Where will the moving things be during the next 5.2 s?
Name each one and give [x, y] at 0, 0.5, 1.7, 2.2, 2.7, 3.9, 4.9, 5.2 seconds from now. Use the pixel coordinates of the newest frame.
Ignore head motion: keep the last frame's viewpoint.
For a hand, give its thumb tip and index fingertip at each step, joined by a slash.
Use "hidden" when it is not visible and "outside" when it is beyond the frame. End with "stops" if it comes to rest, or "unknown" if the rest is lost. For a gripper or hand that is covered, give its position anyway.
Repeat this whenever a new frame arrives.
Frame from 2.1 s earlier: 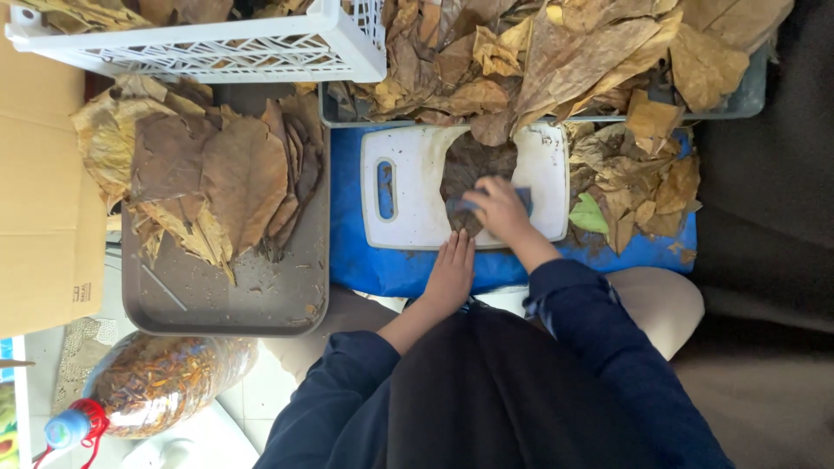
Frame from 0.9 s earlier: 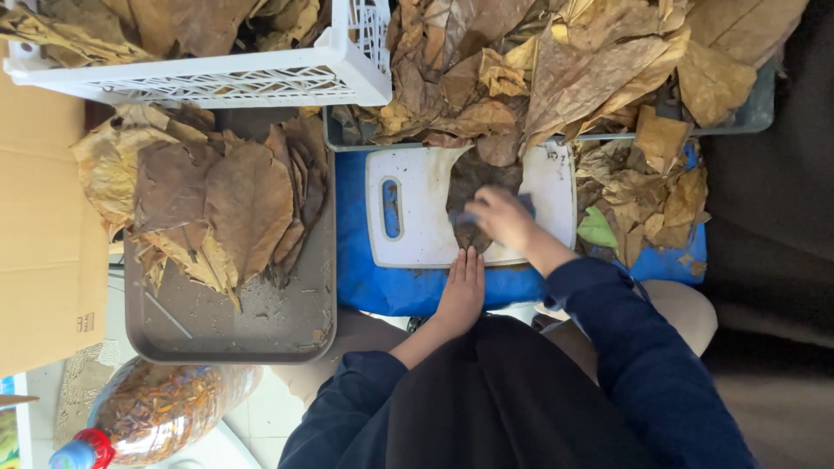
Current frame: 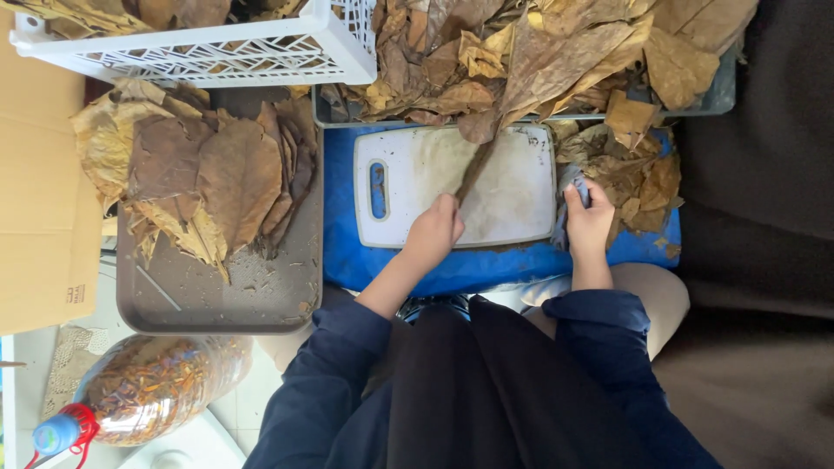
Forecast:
dark brown leaf: [476, 167] [451, 181] [471, 180] stops
blue-grey cloth: [572, 202] [533, 200] [482, 186] [480, 217] [488, 166] [504, 165] [540, 211] [527, 215]
left hand: [454, 213]/[452, 216] [444, 247]/[437, 231] [474, 277]/[478, 248] [471, 272]/[478, 246] [472, 268]/[478, 245] [472, 266]/[478, 245] [452, 175]/[435, 161] [454, 173]/[448, 175]
right hand: [569, 186]/[574, 182] [535, 191]/[543, 181] [470, 185]/[461, 181] [474, 206]/[465, 195] [463, 166]/[469, 156] [488, 150]/[497, 150] [537, 201]/[543, 190] [524, 204]/[532, 194]

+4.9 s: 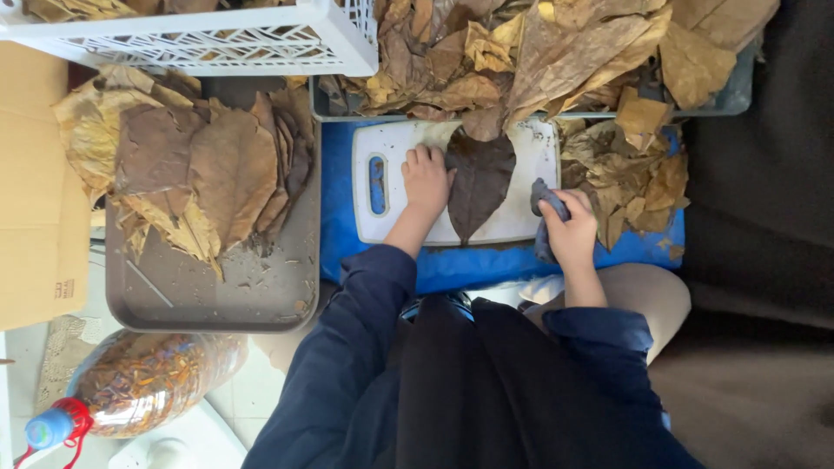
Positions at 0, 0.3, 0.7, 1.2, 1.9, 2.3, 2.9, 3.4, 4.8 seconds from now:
dark brown leaf: [480, 179] [479, 182] [442, 158] [466, 188] stops
blue-grey cloth: [545, 214] [531, 218] [542, 216] [510, 208] [480, 222] [508, 175] [468, 152] [449, 163] [512, 200]
left hand: [454, 174]/[437, 159] [457, 174]/[451, 175] [445, 175]/[444, 179] [460, 277]/[463, 255] [467, 285]/[461, 248] [464, 285]/[461, 249] [459, 287]/[461, 247] [455, 271]/[462, 246] [439, 202]/[427, 200]
right hand: [542, 203]/[548, 192] [529, 206]/[537, 195] [540, 205]/[549, 195] [510, 207]/[510, 193] [471, 213]/[468, 209] [483, 142]/[495, 151] [452, 145]/[448, 138] [436, 169]/[428, 160] [516, 193]/[522, 183]

